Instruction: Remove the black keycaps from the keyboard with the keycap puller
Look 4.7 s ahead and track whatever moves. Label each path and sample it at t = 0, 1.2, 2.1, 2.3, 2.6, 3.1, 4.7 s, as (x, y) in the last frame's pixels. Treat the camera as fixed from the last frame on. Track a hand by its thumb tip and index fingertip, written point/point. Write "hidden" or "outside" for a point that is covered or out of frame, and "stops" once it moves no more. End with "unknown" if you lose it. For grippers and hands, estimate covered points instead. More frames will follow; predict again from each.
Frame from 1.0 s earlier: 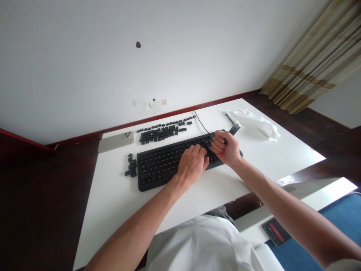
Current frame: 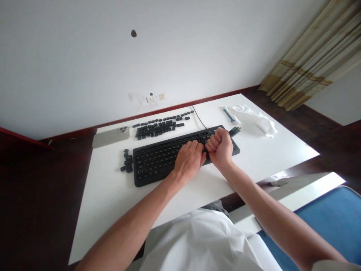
black keycap puller: (223, 140) (220, 135) (219, 138) (217, 138) (216, 137) (216, 136) hidden
left hand: (204, 153)/(202, 153) (204, 153)/(203, 152) (209, 152)/(204, 151) (209, 152)/(204, 151) (209, 152)/(204, 149) (209, 152)/(206, 151) (212, 154)/(210, 139)
right hand: (216, 126)/(223, 141) (212, 126)/(220, 137) (207, 132)/(216, 143) stops

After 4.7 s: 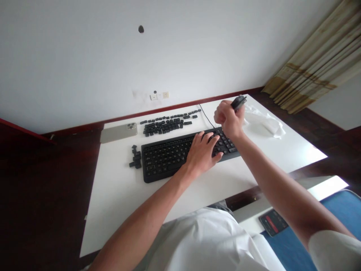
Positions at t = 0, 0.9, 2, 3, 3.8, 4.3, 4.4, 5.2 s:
black keycap puller: hidden (233, 108) (224, 109) (219, 112) (186, 133) (161, 144) (163, 144) (165, 145)
left hand: (221, 153)/(219, 138) (197, 132)/(196, 130) (200, 139)/(200, 138) (207, 162)/(209, 153) (145, 143)/(144, 150) (138, 139)/(140, 151) (137, 139)/(140, 151) (153, 160)/(152, 160)

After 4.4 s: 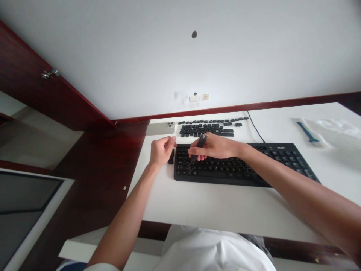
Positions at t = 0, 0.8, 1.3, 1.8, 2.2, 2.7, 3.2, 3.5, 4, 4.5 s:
black keycap puller: (199, 148) (201, 149) (200, 148) (200, 148) (200, 150) (196, 152) (192, 159) (191, 159) (193, 206) (193, 208)
left hand: (175, 137)/(175, 148) (185, 161)/(184, 160) (187, 175)/(188, 171) (186, 175)/(189, 172) (186, 174)/(188, 171) (186, 174)/(188, 172) (186, 175)/(187, 172) (186, 175)/(184, 174) (180, 176)/(179, 182) (182, 179)/(186, 179)
right hand: (188, 153)/(192, 159) (193, 157)/(194, 160) (193, 158)/(195, 161) (193, 158)/(194, 159) (196, 163)/(196, 163) (193, 165)/(191, 166) (192, 169)/(193, 172) (189, 170)/(191, 173) (183, 200)/(184, 187) (179, 216)/(185, 206)

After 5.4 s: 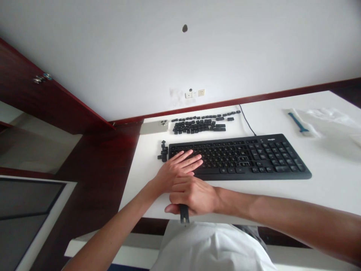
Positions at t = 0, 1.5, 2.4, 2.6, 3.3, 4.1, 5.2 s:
black keycap puller: (184, 206) (209, 135) (182, 220) (180, 220) (182, 215) (183, 213) (195, 150)
black keycap: hidden hidden (173, 162) (174, 163) (177, 137) stops
left hand: (193, 173)/(203, 162) (180, 152)/(188, 145) (171, 164)/(173, 161) (172, 163)/(173, 162) (177, 139)/(177, 140) (174, 136)/(175, 137) (185, 171)/(183, 175)
right hand: (166, 214)/(176, 206) (196, 123)/(208, 136) (176, 218)/(181, 214) (175, 219)/(181, 214) (176, 218)/(182, 213) (175, 214)/(186, 211) (187, 134)/(192, 147)

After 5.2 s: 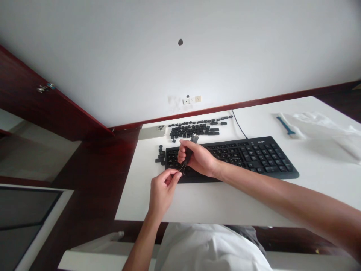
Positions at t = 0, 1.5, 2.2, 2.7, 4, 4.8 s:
black keycap puller: (188, 153) (191, 150) (186, 156) (178, 188) (179, 207) (182, 210)
left hand: (180, 173)/(179, 178) (185, 181)/(183, 172) (183, 178)/(180, 172) (175, 180)/(174, 185) (188, 179)/(197, 166) (188, 179)/(197, 167)
right hand: (181, 138)/(185, 150) (185, 164)/(184, 163) (183, 169)/(181, 172) (179, 184)/(178, 182) (166, 207)/(173, 209) (168, 211)/(171, 210)

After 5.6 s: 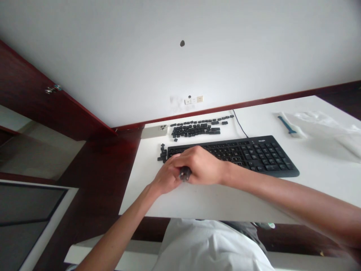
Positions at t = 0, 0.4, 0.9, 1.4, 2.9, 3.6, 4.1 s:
black keycap puller: (185, 173) (199, 137) (184, 225) (184, 227) (184, 225) (178, 196) (219, 134)
black keycap: hidden (185, 170) (179, 143) (182, 140) (179, 139) (178, 137) hidden
left hand: (186, 172)/(190, 164) (185, 171)/(187, 168) (180, 142)/(181, 143) (182, 138)/(183, 139) (179, 140)/(179, 140) (178, 138)/(178, 138) (194, 148)/(196, 150)
right hand: (176, 170)/(181, 176) (186, 139)/(200, 148) (181, 229)/(186, 219) (183, 232)/(186, 219) (179, 226)/(185, 218) (173, 210)/(179, 207) (221, 112)/(217, 122)

